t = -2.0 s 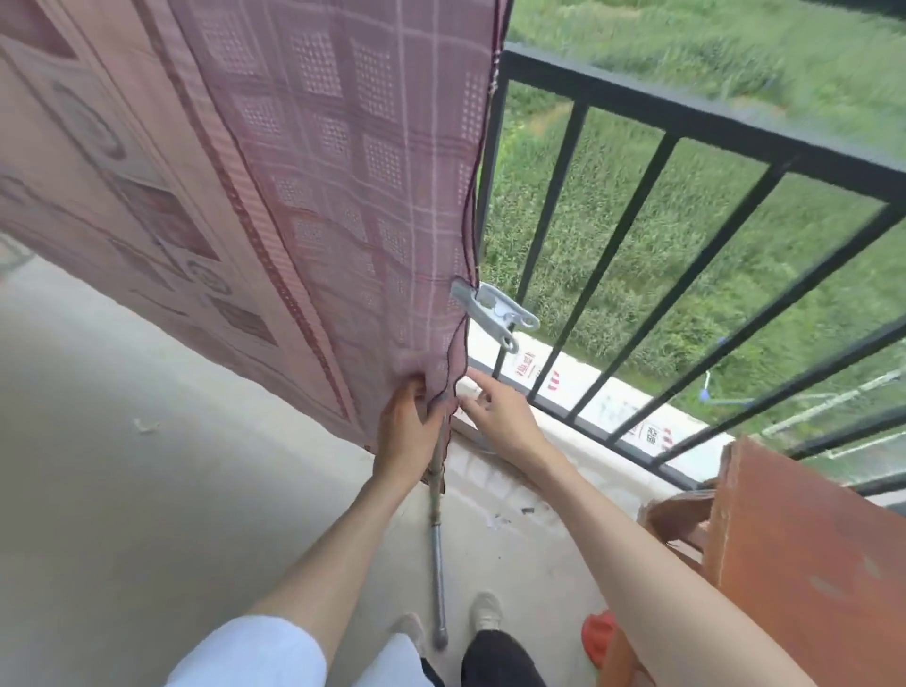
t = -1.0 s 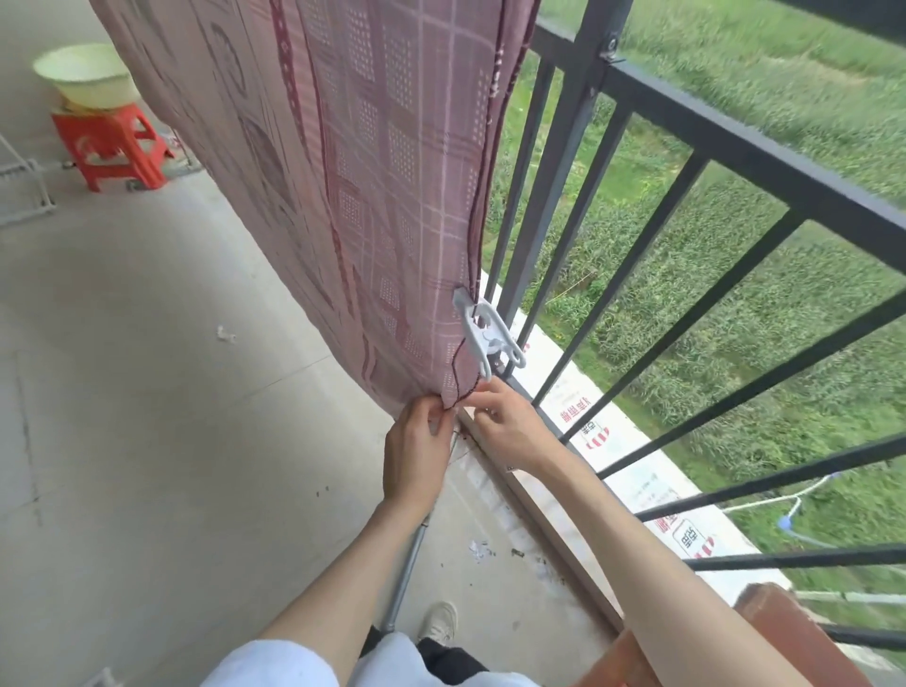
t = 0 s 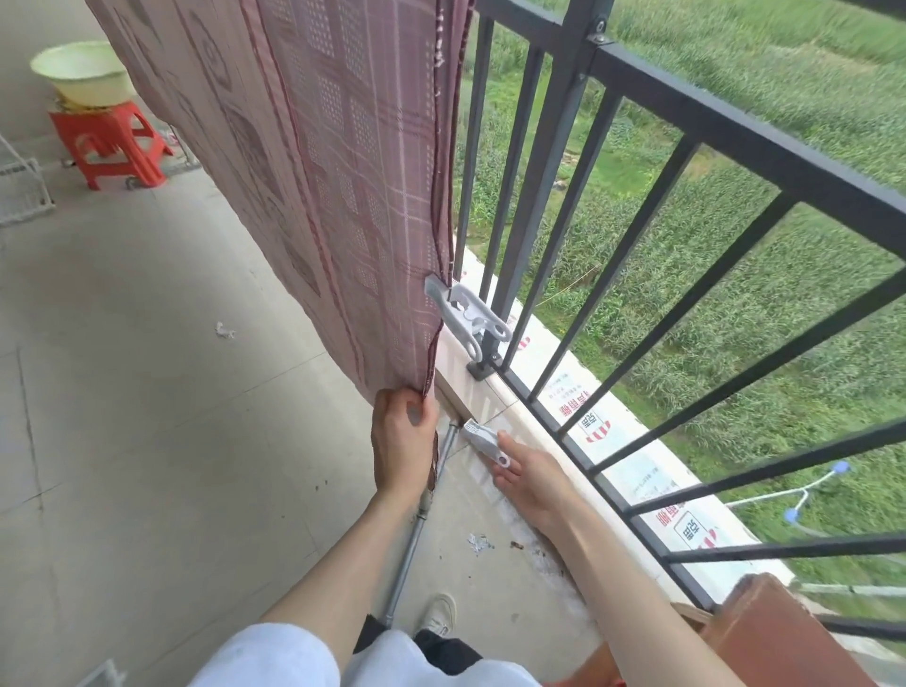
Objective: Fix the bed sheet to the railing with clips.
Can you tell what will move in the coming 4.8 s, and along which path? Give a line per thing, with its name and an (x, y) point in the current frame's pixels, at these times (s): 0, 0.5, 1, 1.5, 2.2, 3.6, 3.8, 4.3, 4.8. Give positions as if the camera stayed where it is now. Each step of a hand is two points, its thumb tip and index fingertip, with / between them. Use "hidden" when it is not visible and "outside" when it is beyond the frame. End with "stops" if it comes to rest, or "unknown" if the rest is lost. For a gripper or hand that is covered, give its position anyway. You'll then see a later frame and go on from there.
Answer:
pink patterned bed sheet: (326, 170) (321, 191) (313, 188) (310, 195) (244, 221) (126, 204) outside stops
small gray plastic clip: (484, 442) (471, 435) (494, 446) (522, 541) (453, 620) (319, 619) (309, 638) stops
left hand: (428, 397)/(423, 409) (428, 391)/(407, 410) (423, 399)/(408, 424) (440, 467)/(441, 490) (424, 538)/(409, 578) (305, 585)/(306, 586) outside/(285, 631) outside unknown
right hand: (494, 435)/(483, 443) (471, 449)/(467, 457) (491, 456)/(484, 466) (509, 547)/(507, 555) (453, 609)/(452, 625) (376, 591)/(340, 621) (385, 666)/(422, 625) outside unknown

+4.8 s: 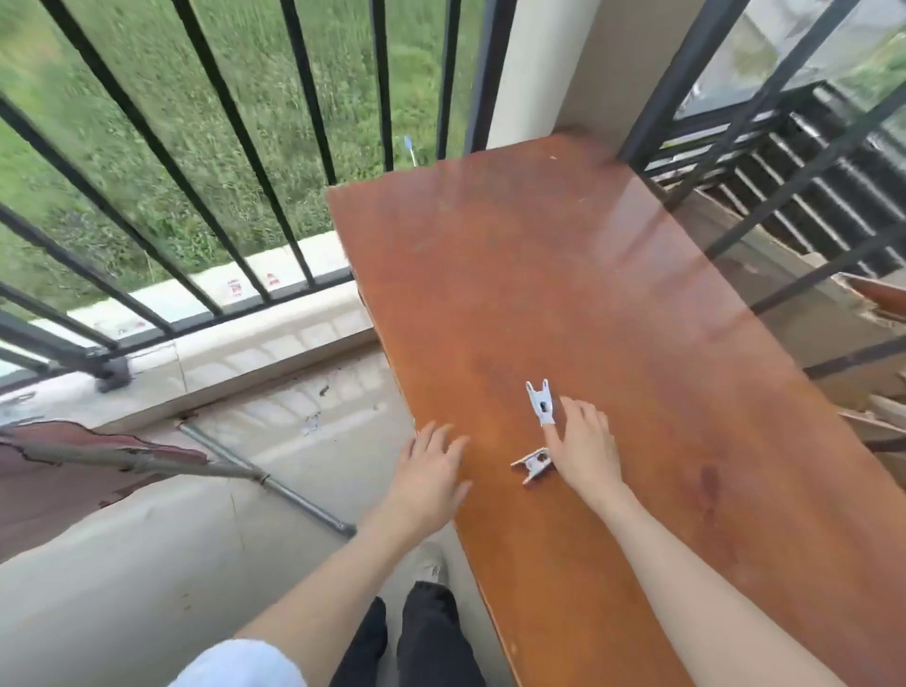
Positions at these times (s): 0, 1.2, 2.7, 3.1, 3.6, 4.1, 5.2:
gray plastic clip: (541, 402) (158, 543) hidden hidden hidden hidden hidden
gray plastic clip: (534, 465) (31, 661) hidden hidden hidden hidden hidden
left hand: (472, 472)/(469, 424) (39, 661)/(30, 648) unknown
right hand: (549, 422)/(562, 399) (132, 568)/(143, 528) unknown

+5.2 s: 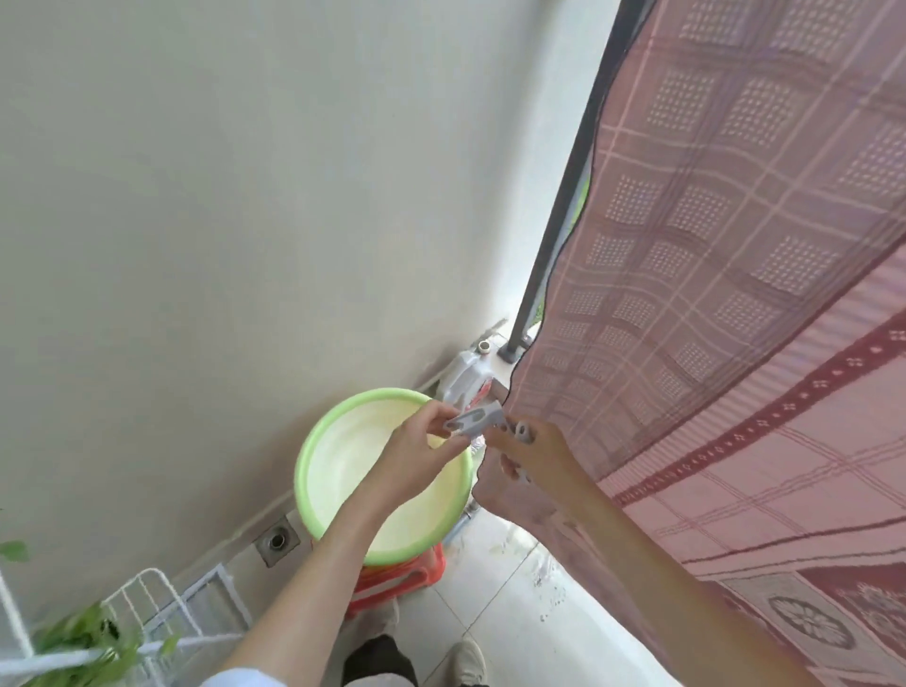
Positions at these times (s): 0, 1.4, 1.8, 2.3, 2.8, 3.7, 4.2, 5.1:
pink patterned bed sheet: (736, 326) (892, 518) (903, 520) (894, 501) (893, 504) outside outside (863, 428)
gray plastic clip: (522, 436) (548, 449) (555, 421) (554, 406) (554, 389) hidden hidden hidden
gray plastic clip: (477, 421) (535, 466) (532, 457) (568, 469) (547, 444) (605, 409) (582, 425) (537, 414)
left hand: (470, 438)/(466, 424) (553, 349)/(576, 349) (553, 375)/(586, 359) (538, 366)/(567, 336) (541, 382)/(562, 340) (567, 349)/(598, 343) (557, 333)/(568, 335) (531, 358)/(542, 350)
right hand: (488, 436)/(484, 436) (544, 419)/(534, 401) (541, 407)/(540, 374) (558, 399)/(562, 397) (530, 359)/(533, 365) (606, 335)/(592, 332) (581, 356)/(562, 369) (542, 350)/(528, 346)

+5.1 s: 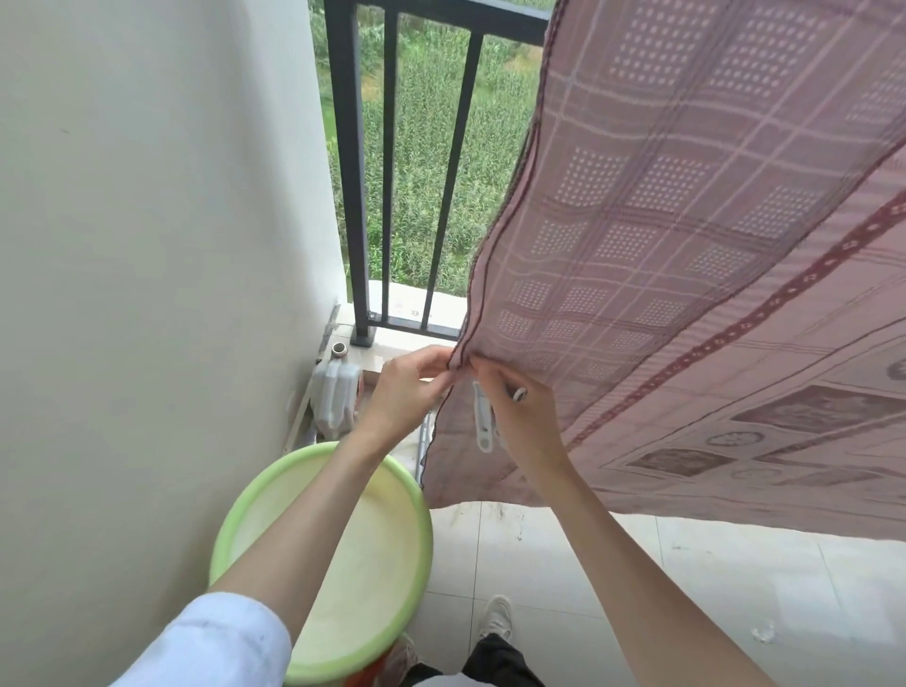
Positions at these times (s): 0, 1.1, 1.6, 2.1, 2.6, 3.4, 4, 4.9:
pink patterned bed sheet: (694, 276) (661, 261) (704, 260) (722, 263) (725, 268) (670, 310) (616, 346) (591, 369)
gray plastic clip: hidden (516, 460) (504, 464) (461, 438) (455, 409) (471, 489) (474, 491) (450, 470)
gray plastic clip: (484, 416) (492, 418) (480, 400) (445, 357) (462, 321) (461, 309) stops
left hand: (462, 374)/(474, 363) (467, 349)/(466, 339) (490, 305)/(500, 298) (491, 286)/(481, 302) (483, 278)/(471, 290) (457, 410)/(456, 371) (449, 399)/(449, 395) (443, 422)/(441, 425)
right hand: (481, 366)/(462, 369) (485, 425)/(477, 424) (467, 425)/(462, 422) (430, 388)/(431, 382) (440, 347)/(431, 337) (472, 446)/(466, 449) (469, 459)/(462, 462) (458, 482)/(458, 480)

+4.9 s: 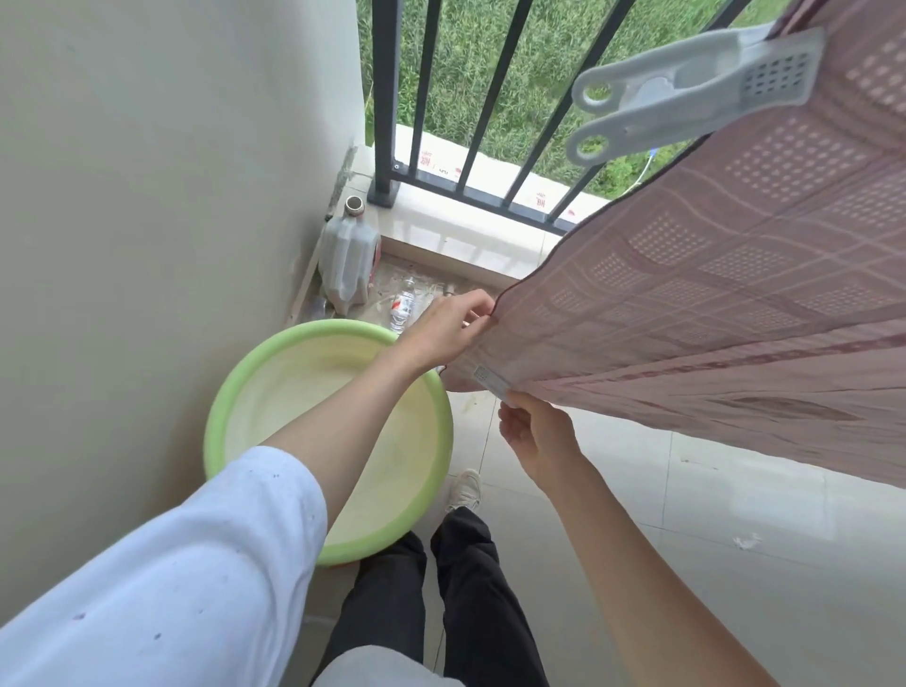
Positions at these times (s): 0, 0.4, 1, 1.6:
pink patterned bed sheet: (736, 276) (724, 296) stops
gray plastic clip: (494, 384) (469, 378) (478, 350) (488, 343)
left hand: (492, 321)/(490, 325) (479, 322)/(480, 325) (512, 312)/(502, 313) (513, 305)/(485, 328)
right hand: (502, 400)/(504, 397) (471, 390)/(470, 396) (472, 371)/(459, 372) (474, 360)/(463, 362)

